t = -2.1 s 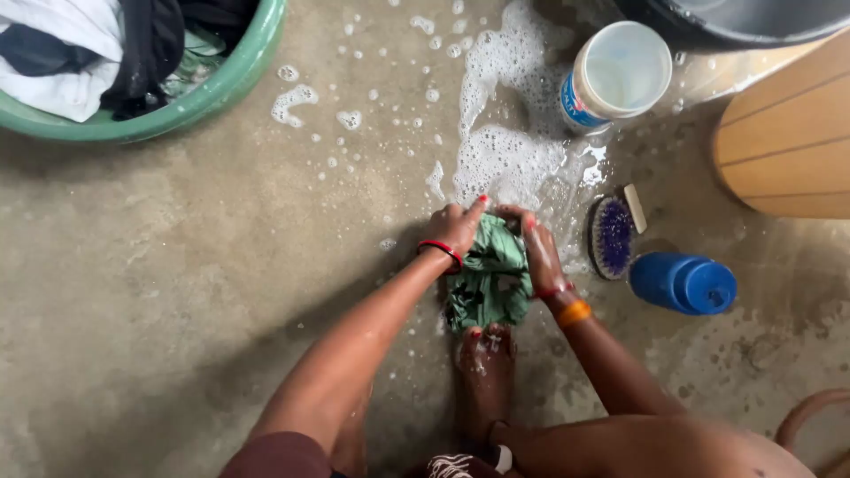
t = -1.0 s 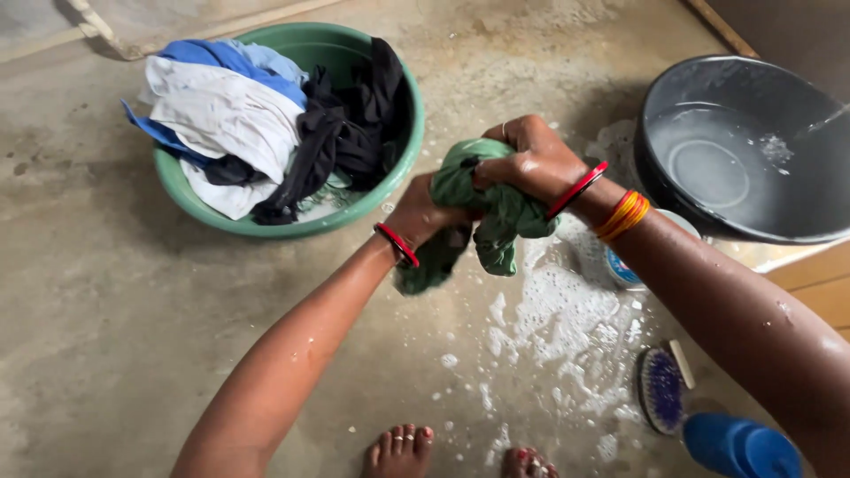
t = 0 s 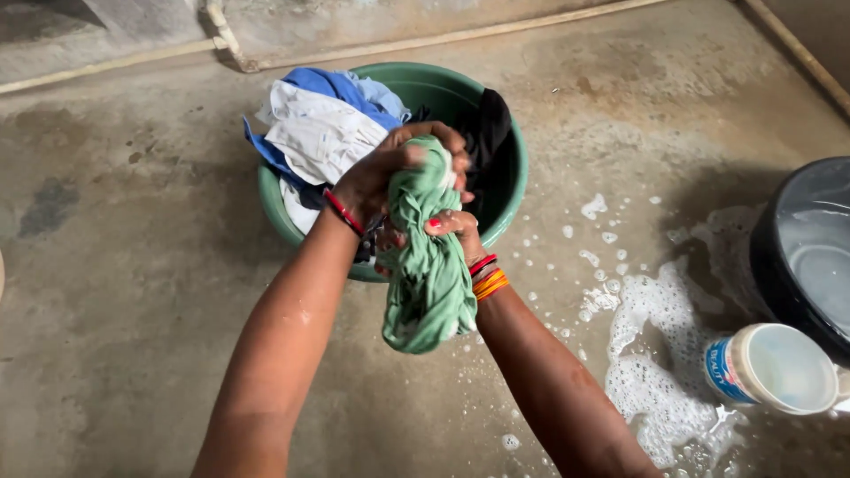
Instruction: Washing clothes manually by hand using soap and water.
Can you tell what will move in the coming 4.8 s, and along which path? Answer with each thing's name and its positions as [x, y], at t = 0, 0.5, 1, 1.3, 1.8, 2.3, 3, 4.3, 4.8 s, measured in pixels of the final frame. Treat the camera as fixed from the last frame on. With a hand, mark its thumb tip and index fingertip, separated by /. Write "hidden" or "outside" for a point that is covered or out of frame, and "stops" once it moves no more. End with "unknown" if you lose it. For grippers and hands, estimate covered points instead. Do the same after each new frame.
green patterned garment: [425, 246] [424, 210] [415, 188] [395, 168] [420, 182] [412, 206] [465, 226] outside outside
white plastic tub with blue label: [773, 369] [773, 369] [773, 369] [773, 369] [773, 369] [773, 369] [773, 369] [761, 377] [637, 308]
left hand: [416, 150]/[454, 136] [431, 153]/[420, 149] [436, 149]/[416, 130] [382, 123]/[357, 114] [396, 165]/[408, 165] [439, 202]/[437, 201] [490, 214]/[481, 195] [733, 366]/[713, 325] [632, 265]/[632, 251]
right hand: [437, 226]/[397, 209] [410, 201]/[418, 198] [405, 197]/[432, 131] [442, 202]/[424, 177] [400, 186]/[428, 154] [387, 272]/[358, 252] [423, 265]/[409, 255] [762, 314]/[790, 340] [795, 319]/[836, 307]

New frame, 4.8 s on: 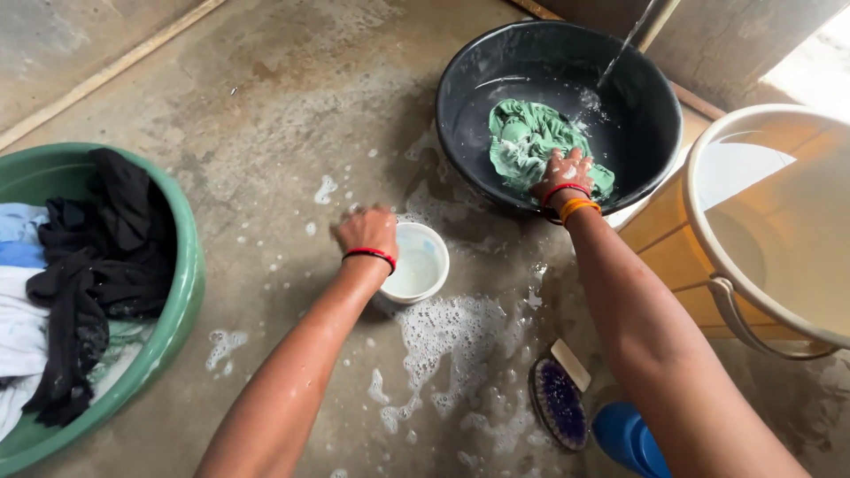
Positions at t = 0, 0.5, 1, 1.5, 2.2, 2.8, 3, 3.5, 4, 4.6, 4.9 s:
green patterned garment: [538, 146] [551, 118] [546, 126] [536, 136] [528, 152] [528, 135] [525, 146] [522, 135] [538, 112] [535, 128] [532, 128]
white plastic tub with blue label: [412, 263] [406, 223] stops
left hand: [383, 228]/[378, 214] [512, 186]/[515, 129] [509, 156]/[501, 147] [491, 168]/[488, 144] [490, 156]/[511, 102] [498, 169]/[504, 140] [490, 169]/[499, 137] [506, 143]/[522, 84] [492, 96]/[496, 81] [509, 174]/[507, 162] [501, 149]/[521, 115]
right hand: [529, 189]/[548, 162] [519, 175]/[520, 165] [526, 170]/[531, 135] [527, 180]/[549, 146] [527, 171]/[525, 124] [537, 166]/[546, 140] [525, 170]/[542, 142] [536, 143]/[554, 128] [586, 114]/[595, 108] [538, 157]/[538, 124] [541, 166]/[547, 119]

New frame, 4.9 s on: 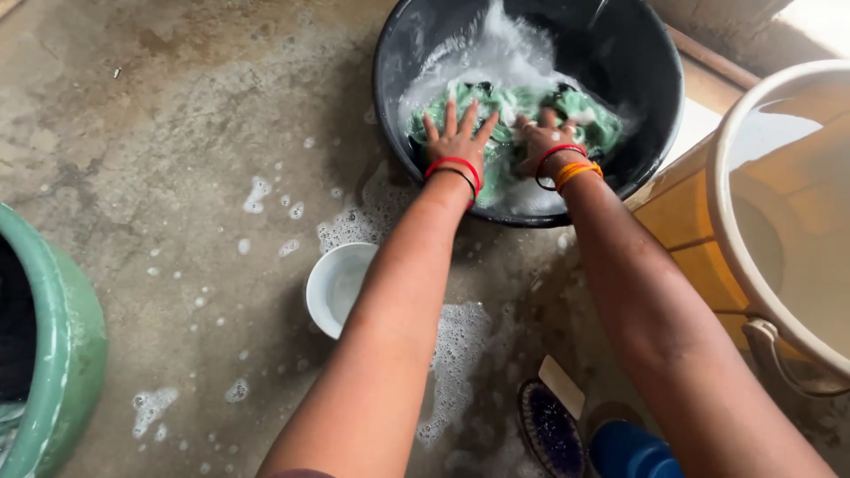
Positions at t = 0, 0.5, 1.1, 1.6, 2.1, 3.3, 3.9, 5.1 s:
green patterned garment: [511, 126] [523, 133] [504, 94] [202, 256] [358, 366] [384, 369] [365, 374] [348, 345]
white plastic tub with blue label: [347, 291] [347, 291] [347, 291] [347, 291] [439, 232] [475, 212] stops
left hand: [472, 153]/[497, 105] [499, 128]/[494, 53] [476, 108]/[449, 76] [95, 214]/[104, 201] [317, 341]/[289, 304] [333, 339]/[349, 318] [330, 336]/[336, 331] [295, 313]/[287, 305]
right hand: [524, 173]/[531, 107] [536, 146]/[540, 111] [530, 102]/[516, 58] [320, 291]/[310, 208] [416, 290]/[401, 257] [372, 328]/[383, 312] [351, 337]/[355, 314] [345, 292]/[362, 271]

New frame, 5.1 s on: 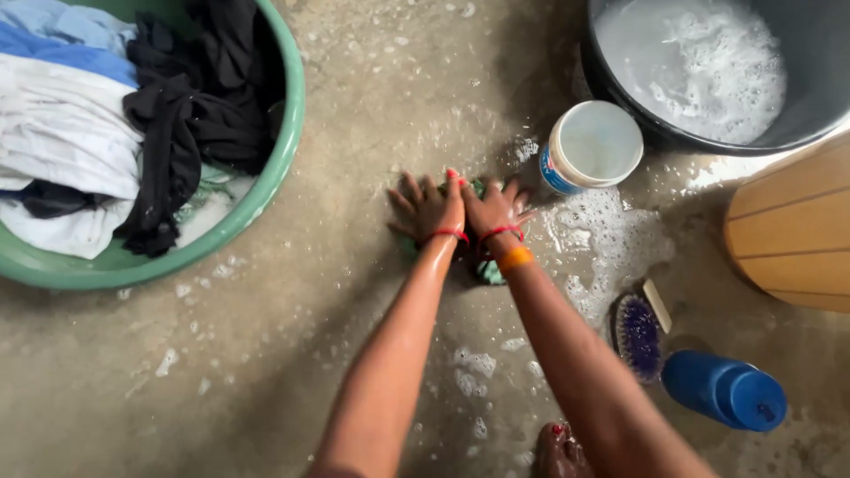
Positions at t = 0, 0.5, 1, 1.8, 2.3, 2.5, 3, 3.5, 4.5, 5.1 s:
green patterned garment: [467, 228] [474, 240] [454, 257] [796, 75] [676, 108] stops
green patterned garment: [206, 190] [206, 190] [206, 190] [206, 190] [206, 190] [206, 190] [206, 190] [170, 238] [61, 155] [136, 166]
left hand: [450, 176]/[437, 172] [457, 195]/[430, 181] [403, 251]/[445, 235] [752, 23]/[709, 15] [403, 156]/[373, 172] [260, 190]/[232, 188] [199, 215]/[205, 218] [132, 290]/[98, 221] outside/[57, 155] [64, 167]/[84, 158]
right hand: [470, 188]/[490, 175] [457, 209]/[482, 187] [382, 311]/[394, 278] outside/[772, 68] [552, 127]/[536, 120] [350, 164]/[334, 165] [221, 259]/[213, 260] [217, 288]/[183, 254] outside [103, 142]/[123, 138]

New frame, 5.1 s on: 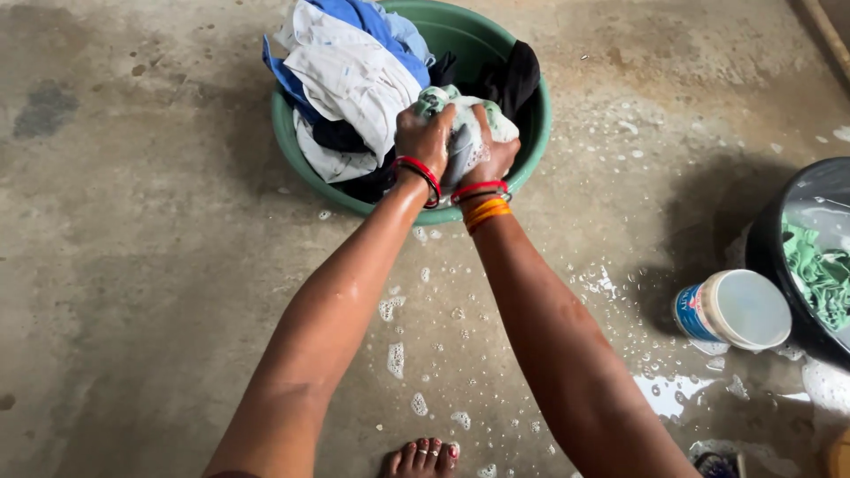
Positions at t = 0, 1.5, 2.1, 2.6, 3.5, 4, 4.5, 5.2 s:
green patterned garment: [458, 126] [467, 117] [445, 146] [608, 299] [593, 289] [590, 283] [619, 283] [603, 300]
white plastic tub with blue label: [733, 311] [733, 311] [733, 311] [733, 311] [829, 360] stops
left hand: [451, 104]/[452, 106] [379, 137]/[426, 136] [436, 133]/[451, 134] [551, 250]/[548, 245] [505, 255]/[501, 245] [566, 309]/[560, 301] [551, 228]/[546, 227] [584, 286]/[580, 290]
right hand: [479, 103]/[475, 108] [507, 86]/[487, 81] [451, 138]/[476, 127] [727, 285]/[724, 281] [800, 386]/[808, 372] [562, 349]/[581, 339] [644, 312]/[644, 309] [608, 345]/[607, 356]

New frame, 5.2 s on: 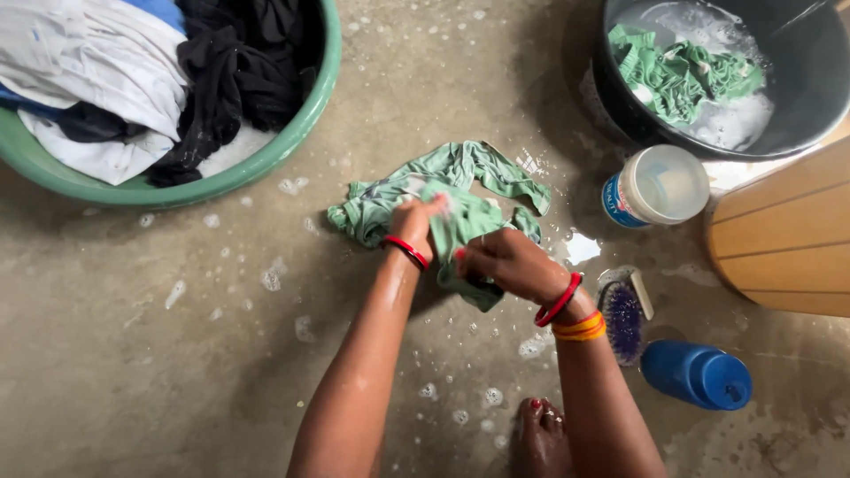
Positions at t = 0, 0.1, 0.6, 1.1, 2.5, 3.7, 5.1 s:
green patterned garment: [449, 215] [448, 215] [460, 203] [482, 220] [484, 238] [451, 235] [466, 244]
left hand: [442, 198]/[441, 202] [420, 179]/[422, 181] [477, 183]/[466, 158] [376, 213]/[367, 206] [479, 229]/[489, 217] [445, 211]/[434, 210] [450, 187]/[455, 157]
right hand: [467, 259]/[473, 266] [478, 247]/[481, 252] [517, 192]/[528, 187] [476, 260]/[503, 256] [545, 227]/[538, 204] [474, 256]/[472, 253] [485, 235]/[478, 231]

